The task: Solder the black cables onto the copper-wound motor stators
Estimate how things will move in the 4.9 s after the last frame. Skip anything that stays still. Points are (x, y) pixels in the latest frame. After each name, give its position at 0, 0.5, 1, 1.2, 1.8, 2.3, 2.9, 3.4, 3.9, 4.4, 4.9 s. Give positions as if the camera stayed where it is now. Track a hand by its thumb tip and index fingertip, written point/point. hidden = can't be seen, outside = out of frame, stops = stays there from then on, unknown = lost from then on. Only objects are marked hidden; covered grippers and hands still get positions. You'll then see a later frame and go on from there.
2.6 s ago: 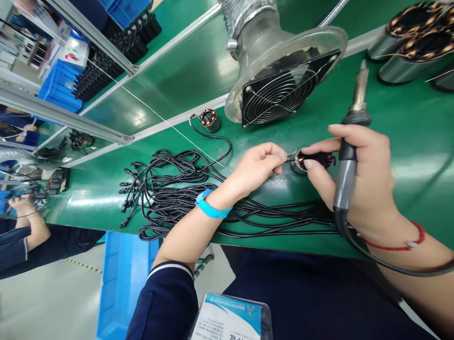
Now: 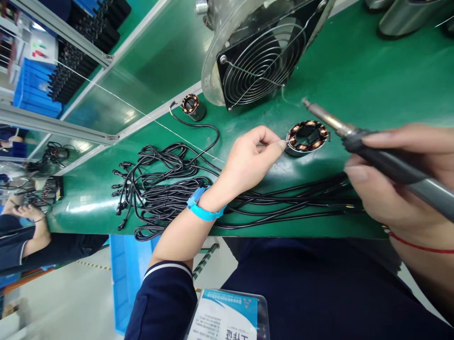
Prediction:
soldering iron: (376, 154) (343, 142) (334, 143) (333, 144) (347, 145) (349, 139) (382, 189) (376, 189) (392, 163) (345, 140) (350, 134)
thin silver solder wire: (156, 121) (151, 119) (153, 107) (156, 86) (146, 117) (152, 114) (154, 120) (155, 124) (155, 123) (149, 118) (152, 113)
left hand: (287, 140)/(275, 150) (287, 140)/(275, 149) (288, 141)/(285, 149) (289, 151)/(290, 155) (273, 155)/(275, 157) (279, 152)/(277, 154) (285, 154)/(281, 156) (287, 153)/(279, 156) (287, 151)/(279, 154) (287, 152)/(281, 155) (293, 153)/(284, 143)
right hand: (341, 165)/(347, 140) (301, 148)/(309, 107) (296, 152)/(305, 114) (297, 152)/(305, 114) (315, 154)/(304, 121) (307, 149)/(311, 110) (364, 189)/(362, 181) (350, 187)/(349, 175) (343, 164)/(354, 123) (308, 148)/(304, 120) (309, 148)/(309, 112)

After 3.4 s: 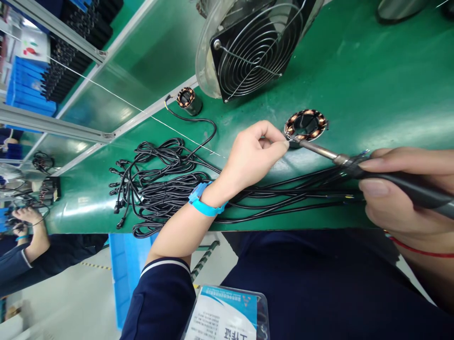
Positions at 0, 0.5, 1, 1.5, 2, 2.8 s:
soldering iron: (376, 175) (393, 146) (344, 127) (349, 120) (327, 138) (334, 136)
copper-wound motor stator: (306, 127) (306, 127) (303, 127) (303, 127) (301, 146) (305, 147)
thin silver solder wire: (149, 115) (149, 114) (141, 109) (144, 103) (128, 137) (128, 137)
left hand: (285, 144)/(277, 147) (285, 142)/(277, 145) (285, 143)/(279, 146) (291, 143)/(282, 133) (278, 136)/(268, 141) (290, 139)/(286, 153)
right hand: (350, 175)/(348, 162) (342, 151)/(353, 105) (306, 137)/(302, 108) (308, 137)/(307, 99) (292, 153)/(289, 119) (297, 141)/(295, 119)

